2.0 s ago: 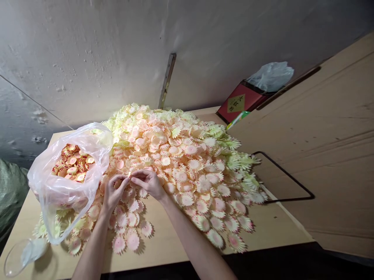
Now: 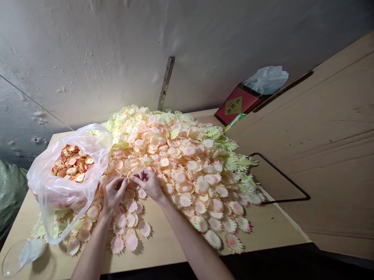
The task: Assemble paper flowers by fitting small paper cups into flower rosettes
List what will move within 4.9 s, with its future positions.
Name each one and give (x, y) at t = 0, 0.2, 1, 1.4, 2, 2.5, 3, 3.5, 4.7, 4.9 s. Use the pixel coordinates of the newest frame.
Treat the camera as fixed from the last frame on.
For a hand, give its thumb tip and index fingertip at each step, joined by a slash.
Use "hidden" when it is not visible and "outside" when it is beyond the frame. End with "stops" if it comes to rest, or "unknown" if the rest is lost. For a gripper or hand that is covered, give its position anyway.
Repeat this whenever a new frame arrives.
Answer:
left hand: (128, 181)/(128, 181) (128, 181)/(129, 182) (118, 177)/(118, 182) (126, 180)/(124, 179) (128, 180)/(129, 181) (128, 181)/(129, 182) (128, 181)/(129, 181) (129, 181)/(130, 181) (120, 176)/(121, 181) (121, 176)/(122, 182)
right hand: (132, 177)/(142, 180) (132, 177)/(141, 180) (142, 169)/(151, 171) (134, 176)/(140, 175) (131, 180)/(137, 179) (131, 180)/(141, 179) (132, 181)/(140, 180) (131, 181)/(140, 180) (139, 176)/(148, 173) (142, 175)/(150, 172)

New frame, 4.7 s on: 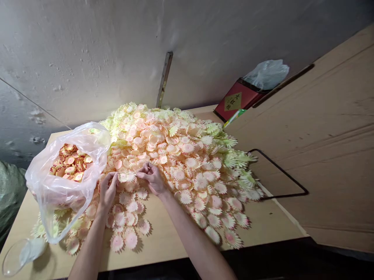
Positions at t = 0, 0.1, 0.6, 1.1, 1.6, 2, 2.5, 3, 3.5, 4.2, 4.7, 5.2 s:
small stack of peach paper cups: (123, 177) (124, 177) (115, 172) (123, 176) (126, 179) (128, 179) (125, 177) (127, 177) (123, 178) (127, 178) (127, 179) (129, 180)
left hand: (119, 175)/(120, 180) (120, 175)/(121, 181) (113, 173)/(113, 177) (121, 179)/(120, 174) (129, 183)/(125, 175) (128, 184)/(127, 173) (125, 180)/(127, 176) (128, 183)/(125, 172) (122, 178)/(123, 176) (126, 180)/(128, 173) (129, 183)/(128, 176) (130, 185)/(129, 178)
right hand: (138, 175)/(147, 172) (141, 174)/(148, 170) (144, 171)/(146, 169) (131, 174)/(133, 176) (129, 181)/(129, 183) (131, 180)/(128, 180) (132, 178)/(130, 180) (132, 177)/(132, 180) (132, 177)/(132, 180) (129, 181)/(128, 181) (129, 185)/(128, 183) (131, 182)/(129, 182)

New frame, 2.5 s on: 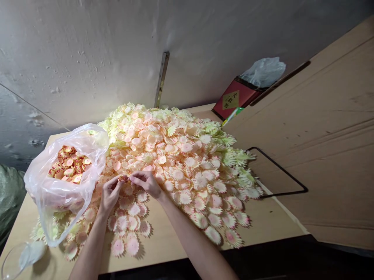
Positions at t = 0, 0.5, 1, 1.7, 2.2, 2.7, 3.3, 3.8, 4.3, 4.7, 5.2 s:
small stack of peach paper cups: (124, 178) (126, 178) (122, 179) (126, 179) (125, 180) (128, 181) (127, 179) (122, 176) (126, 177) (121, 178) (111, 175)
left hand: (124, 181)/(126, 177) (126, 184)/(124, 173) (121, 179)/(122, 177) (125, 181)/(126, 173) (127, 184)/(126, 177) (129, 186)/(128, 179) (126, 181)/(123, 184) (115, 175)/(116, 181) (121, 178)/(121, 180) (118, 177)/(118, 182) (108, 174)/(110, 176)
right hand: (131, 179)/(129, 181) (131, 177)/(130, 181) (130, 178)/(131, 181) (128, 182)/(127, 182) (128, 186)/(127, 184) (130, 183)/(128, 183) (129, 180)/(129, 182) (134, 173)/(136, 177) (130, 175)/(131, 179) (128, 176)/(131, 179) (135, 169)/(136, 172)

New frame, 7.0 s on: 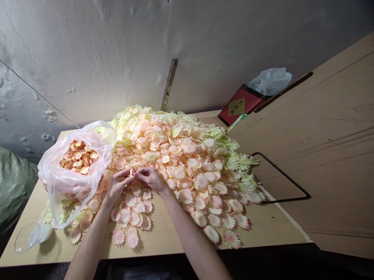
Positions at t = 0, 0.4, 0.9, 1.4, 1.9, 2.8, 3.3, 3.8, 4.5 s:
small stack of peach paper cups: (132, 172) (128, 172) (127, 170) (110, 169) (131, 169) stops
left hand: (133, 178)/(132, 170) (128, 171)/(129, 173) (127, 171)/(128, 169) (113, 167)/(114, 167) (132, 173)/(129, 165) (130, 172)/(130, 172) (132, 175)/(131, 173) (129, 173)/(129, 173) (129, 174)/(128, 172)
right hand: (134, 176)/(134, 178) (135, 172)/(136, 174) (140, 167)/(140, 170) (146, 161)/(146, 163) (137, 168)/(138, 170) (135, 171)/(134, 174) (135, 171)/(133, 174) (136, 170)/(136, 172) (138, 170)/(137, 172)

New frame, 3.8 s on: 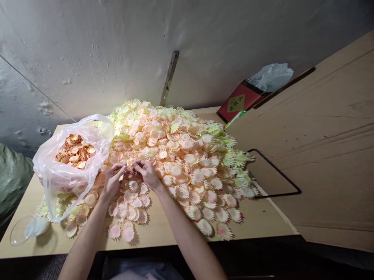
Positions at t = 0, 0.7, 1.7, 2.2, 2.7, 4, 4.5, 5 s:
right hand: (133, 165)/(133, 167) (135, 165)/(134, 167) (139, 161)/(138, 164) (143, 157)/(144, 160) (132, 170)/(130, 171) (132, 169)/(133, 171) (136, 163)/(137, 165) (132, 169)/(131, 171)

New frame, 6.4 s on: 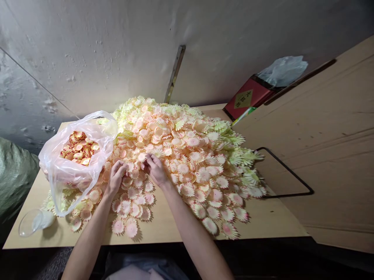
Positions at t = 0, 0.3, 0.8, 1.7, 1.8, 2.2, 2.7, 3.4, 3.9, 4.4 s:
small stack of peach paper cups: (128, 166) (134, 165) (134, 165) (120, 164) (120, 164) (132, 167) (134, 163) stops
left hand: (126, 165)/(125, 170) (131, 168)/(129, 167) (133, 168)/(133, 168) (124, 170)/(119, 162) (124, 169)/(118, 160) (135, 173)/(126, 161) (132, 168)/(130, 162) (133, 170)/(131, 163) (133, 169)/(131, 167) (132, 168)/(133, 168)
right hand: (146, 155)/(146, 159) (139, 162)/(139, 164) (134, 167)/(135, 168) (143, 158)/(145, 162) (142, 159)/(145, 163) (135, 172)/(135, 169) (137, 166)/(137, 167) (136, 168)/(135, 169) stops

